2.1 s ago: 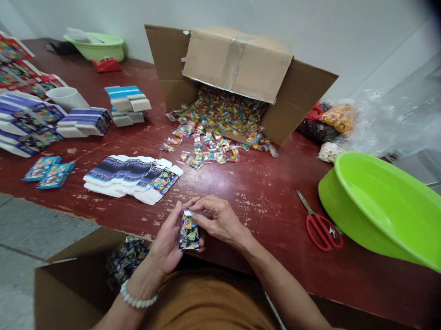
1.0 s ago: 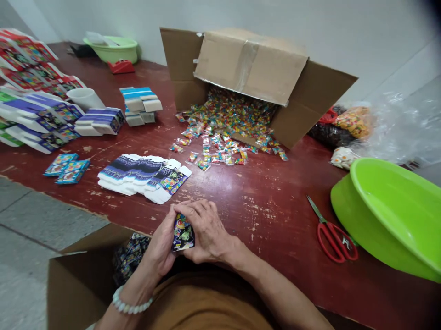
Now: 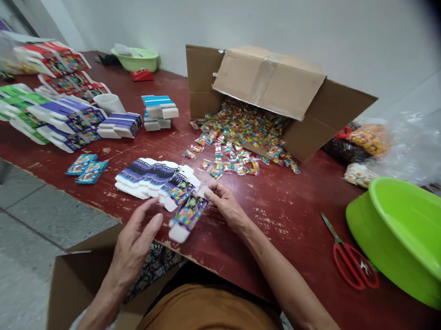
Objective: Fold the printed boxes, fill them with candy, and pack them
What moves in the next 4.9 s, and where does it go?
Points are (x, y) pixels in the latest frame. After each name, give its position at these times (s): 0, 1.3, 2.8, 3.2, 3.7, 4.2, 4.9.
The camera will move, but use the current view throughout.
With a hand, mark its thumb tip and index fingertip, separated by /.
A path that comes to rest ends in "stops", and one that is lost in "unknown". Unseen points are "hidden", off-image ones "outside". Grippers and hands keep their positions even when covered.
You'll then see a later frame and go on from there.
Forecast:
purple printed candy box: (189, 213) (204, 240) (199, 244) (206, 245) (186, 241) (183, 273) (193, 258)
right hand: (203, 190)/(204, 191) (206, 218)/(206, 217) (208, 222)/(207, 227) (214, 255)/(210, 220) (236, 177)/(241, 162) (243, 182)/(243, 183) (205, 230)/(203, 231)

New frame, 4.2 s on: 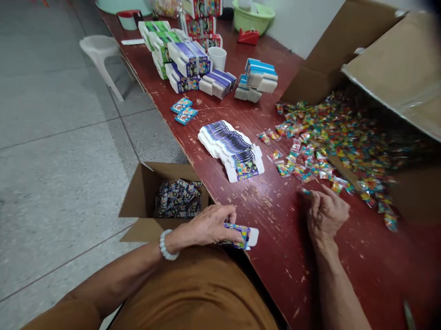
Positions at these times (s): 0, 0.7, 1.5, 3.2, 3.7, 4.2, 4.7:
purple printed candy box: (236, 236) (254, 231) (249, 233) hidden hidden hidden hidden
purple printed candy box: (246, 166) (246, 166) (246, 166) (242, 165) (256, 221) (252, 219) (261, 216)
left hand: (246, 242)/(232, 229) (269, 249)/(266, 231) (258, 201)/(269, 218) (195, 184)/(185, 172) (276, 223)/(275, 231) (275, 226)/(264, 224) (266, 220)/(257, 193)
right hand: (315, 193)/(310, 193) (271, 216)/(264, 214) (265, 219)/(260, 221) (244, 169)/(264, 161) (286, 202)/(276, 200) (272, 212)/(264, 204) (277, 209)/(275, 202)

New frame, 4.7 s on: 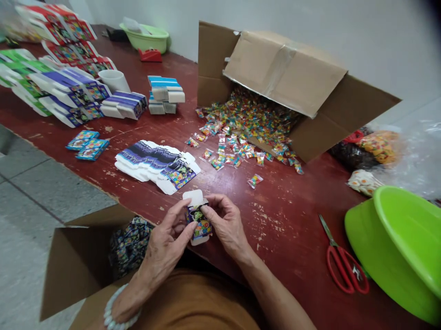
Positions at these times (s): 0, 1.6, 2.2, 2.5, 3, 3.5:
purple printed candy box: (198, 221) (193, 234) (190, 218) (196, 222) (198, 235) (193, 240)
small wrapped candy: (255, 181) (255, 181) (247, 187) (214, 204) hidden hidden
left hand: (200, 223)/(190, 201) (198, 209)/(204, 202) (192, 213)/(187, 205) (197, 226)/(191, 208) (207, 241)/(211, 212) (201, 214)/(208, 218)
right hand: (203, 209)/(204, 203) (200, 220)/(197, 220) (245, 181)/(249, 182) (216, 199)/(222, 198) (205, 215)/(203, 220) (202, 217)/(198, 216)

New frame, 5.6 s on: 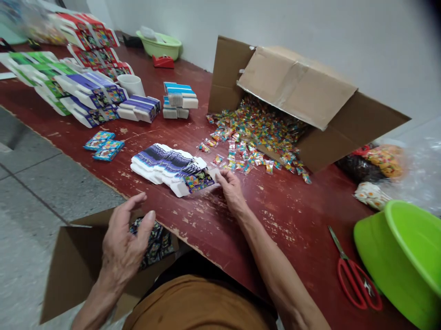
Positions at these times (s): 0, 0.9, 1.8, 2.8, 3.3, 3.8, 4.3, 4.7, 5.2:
purple printed candy box: (198, 182) (207, 228) (212, 238) (212, 237) (214, 237) (209, 238) (211, 237) stops
left hand: (156, 208)/(148, 192) (220, 223)/(213, 220) (212, 217)/(207, 211) (210, 214)/(210, 196) (213, 216)/(212, 199) (207, 213)/(205, 198) (205, 212)/(206, 196) (202, 212)/(203, 194) unknown
right hand: (213, 173)/(213, 177) (211, 213)/(214, 218) (215, 215)/(215, 204) (215, 212)/(219, 213) (220, 216)/(217, 217) (211, 221)/(206, 215) (212, 224)/(209, 210) (209, 218)/(213, 214) (211, 221)/(214, 205)

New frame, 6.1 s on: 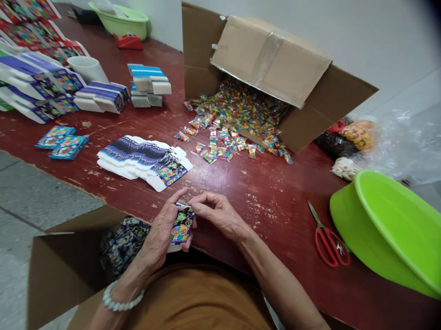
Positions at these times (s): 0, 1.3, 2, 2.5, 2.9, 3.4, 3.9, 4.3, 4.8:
purple printed candy box: (181, 225) (180, 219) (185, 227) (179, 234) (182, 231) (175, 229) hidden hidden hidden
left hand: (179, 203)/(184, 188) (174, 226)/(180, 216) (195, 214)/(198, 207) (184, 199)/(194, 211) (178, 196)/(202, 199) (170, 195)/(186, 190) unknown
right hand: (188, 209)/(191, 208) (227, 162)/(227, 156) (199, 199)/(194, 196) (189, 215)/(188, 217) (188, 208)/(188, 216) (172, 246)/(165, 202) (175, 175)/(188, 157) (179, 173)/(192, 161) (178, 174)/(190, 164)

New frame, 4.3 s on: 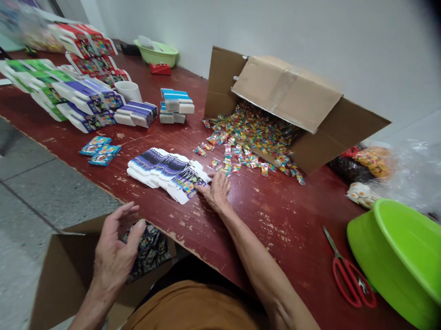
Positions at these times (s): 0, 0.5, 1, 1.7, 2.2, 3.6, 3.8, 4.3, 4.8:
purple printed candy box: (191, 184) (189, 185) (194, 191) (204, 220) (208, 217) (205, 233) (202, 237) (203, 239) (208, 236)
left hand: (144, 219)/(133, 204) (178, 201)/(172, 185) (179, 201)/(175, 187) (221, 229)/(213, 230) (214, 220)/(193, 195) (206, 206)/(213, 219) (205, 211)/(213, 220) (199, 206)/(212, 218) (202, 206)/(216, 216)
right hand: (196, 185)/(209, 174) (196, 186)/(206, 177) (208, 180)/(209, 180) (221, 200)/(215, 190) (215, 205)/(217, 197) (213, 213)/(218, 212) (209, 217)/(211, 221) (208, 220)/(205, 220) (206, 216)/(203, 215)

